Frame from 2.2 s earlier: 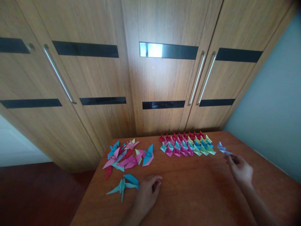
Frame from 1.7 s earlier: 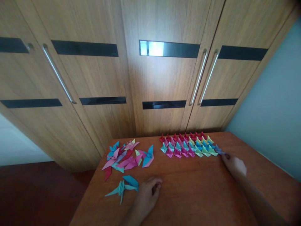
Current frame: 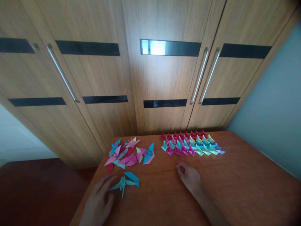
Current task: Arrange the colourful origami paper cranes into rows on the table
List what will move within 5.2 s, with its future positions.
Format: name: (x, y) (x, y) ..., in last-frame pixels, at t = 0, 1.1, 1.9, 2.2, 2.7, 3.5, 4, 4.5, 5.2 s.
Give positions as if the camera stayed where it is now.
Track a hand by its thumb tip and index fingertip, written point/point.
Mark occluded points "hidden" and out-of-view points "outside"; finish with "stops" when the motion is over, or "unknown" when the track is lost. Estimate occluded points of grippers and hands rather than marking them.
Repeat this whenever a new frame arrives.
mint green paper crane: (122, 184) (156, 178) (164, 183) (164, 182) (164, 179) (164, 176) (172, 161) (172, 159) (172, 158)
left hand: (111, 192)/(118, 178) (151, 177)/(153, 183) (158, 184)/(159, 188) (157, 182)/(157, 186) (155, 179)/(155, 181) (160, 178)/(159, 185) (160, 178)/(160, 184) stops
right hand: (179, 167)/(180, 172) (174, 172)/(168, 178) (172, 182)/(170, 182) (173, 180)/(171, 182) (177, 177)/(176, 181) (167, 183)/(167, 185) (176, 165)/(176, 167) (175, 163)/(175, 165) (174, 162)/(175, 165)

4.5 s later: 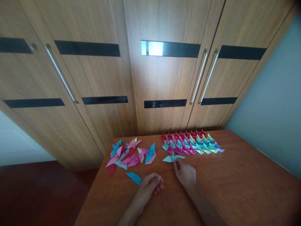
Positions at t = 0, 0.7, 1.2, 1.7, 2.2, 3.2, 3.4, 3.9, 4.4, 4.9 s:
magenta paper crane: (134, 159) (134, 159) (134, 159) (136, 158) (135, 155) (169, 178) (166, 184) (165, 181) (168, 182) (168, 178)
left hand: (162, 177)/(163, 183) (161, 177)/(163, 182) (156, 172)/(157, 175) (133, 160)/(130, 163) (133, 161)/(131, 164) (154, 171)/(156, 168) (162, 180)/(162, 183) (161, 183)/(165, 187) (163, 183)/(165, 188) (159, 179)/(158, 186)
right hand: (176, 162)/(177, 165) (176, 161)/(176, 164) (175, 169)/(175, 173) (174, 173)/(174, 178) (172, 172)/(173, 179) (171, 178)/(171, 184) (168, 182)/(168, 190) (168, 181)/(167, 188) (174, 182)/(172, 188) (179, 173)/(181, 181)

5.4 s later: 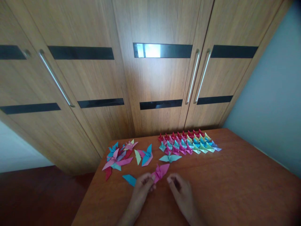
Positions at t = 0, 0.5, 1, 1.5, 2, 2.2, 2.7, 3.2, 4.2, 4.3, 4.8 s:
magenta paper crane: (159, 173) (177, 170) (188, 160) (186, 156) stops
blue paper crane: (147, 154) (147, 154) (147, 154) (147, 154) (147, 154) (147, 154) (147, 154) (148, 155) (170, 182) (169, 182) (168, 181)
left hand: (155, 176)/(154, 186) (159, 179)/(159, 188) (159, 179)/(160, 188) (159, 179)/(160, 188) (159, 179)/(160, 188) (153, 173)/(154, 179) (146, 160)/(143, 159) (146, 161)/(145, 159) (161, 187)/(170, 185) (161, 187)/(169, 182) (165, 183)/(165, 188)
right hand: (170, 178)/(169, 183) (182, 174)/(181, 175) (191, 163)/(192, 165) (188, 160)/(189, 162) (188, 162)/(190, 165) (182, 167)/(183, 172) (179, 172)/(179, 177) (178, 172)/(179, 177) (171, 178)/(170, 177) (171, 179)/(170, 178) (173, 179)/(173, 176)

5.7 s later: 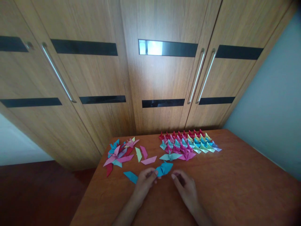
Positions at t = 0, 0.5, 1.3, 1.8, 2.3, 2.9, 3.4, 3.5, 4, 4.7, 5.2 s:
blue paper crane: (164, 169) (188, 165) (199, 156) stops
light pink paper crane: (114, 157) (114, 157) (114, 157) (114, 157) (114, 157) (111, 157) (111, 157) (112, 156) (153, 164) (164, 174) (161, 179)
left hand: (159, 171)/(160, 177) (163, 177)/(164, 182) (163, 177)/(164, 182) (163, 177)/(164, 182) (162, 176)/(163, 180) (107, 156)/(105, 155) (108, 157)/(108, 155) (107, 157)/(108, 154) (149, 167)/(152, 162) (151, 173)/(152, 163) (157, 181)/(161, 182)
right hand: (173, 175)/(172, 176) (193, 171)/(193, 170) (202, 159)/(203, 161) (201, 160)/(202, 162) (194, 163)/(195, 166) (175, 171)/(176, 177) (176, 171)/(176, 177) (176, 171)/(176, 177) (169, 174)/(164, 179) (167, 175)/(165, 181) (165, 179)/(163, 183)

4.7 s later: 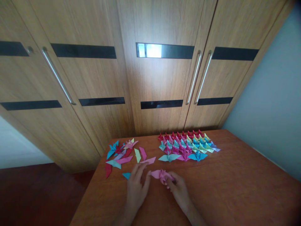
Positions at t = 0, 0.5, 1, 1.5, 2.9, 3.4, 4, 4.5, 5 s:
light pink paper crane: (162, 175) (160, 180) (161, 183) (162, 181) (162, 175) (204, 165) (216, 160) (216, 156) (213, 154)
left hand: (150, 174)/(151, 164) (155, 182)/(160, 183) (158, 182)/(157, 189) (153, 181)/(153, 186) (159, 181)/(160, 187) (159, 183)/(159, 189) stops
right hand: (166, 176)/(164, 182) (164, 180)/(161, 184) (166, 182)/(165, 189) (173, 178)/(173, 185) (169, 179)/(166, 182) (209, 173)/(209, 171) (218, 164)/(219, 165) (218, 160)/(220, 161) (215, 158)/(217, 159)

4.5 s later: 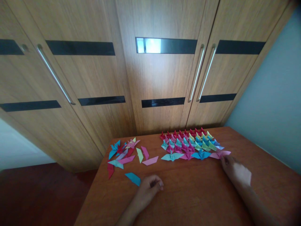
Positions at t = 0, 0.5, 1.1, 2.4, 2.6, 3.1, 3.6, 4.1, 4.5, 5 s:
red paper crane: (121, 150) (121, 150) (121, 150) (121, 150) (122, 151) (126, 149) (175, 182) (173, 184) (171, 187) (175, 187)
left hand: (162, 183)/(162, 189) (162, 184)/(162, 189) (162, 184)/(162, 189) (126, 153)/(126, 151) (126, 154)/(126, 153) (126, 153)/(126, 154) (169, 185)/(168, 189) (168, 187)/(168, 182) (166, 186)/(166, 184) (168, 186)/(170, 193)
right hand: (222, 158)/(223, 159) (219, 156)/(221, 157) (219, 156)/(221, 157) (178, 174)/(176, 178) (178, 174)/(176, 177) (177, 173)/(177, 178) (184, 171)/(178, 169) (176, 182)/(177, 182) (173, 187)/(173, 191) (178, 184)/(178, 192)

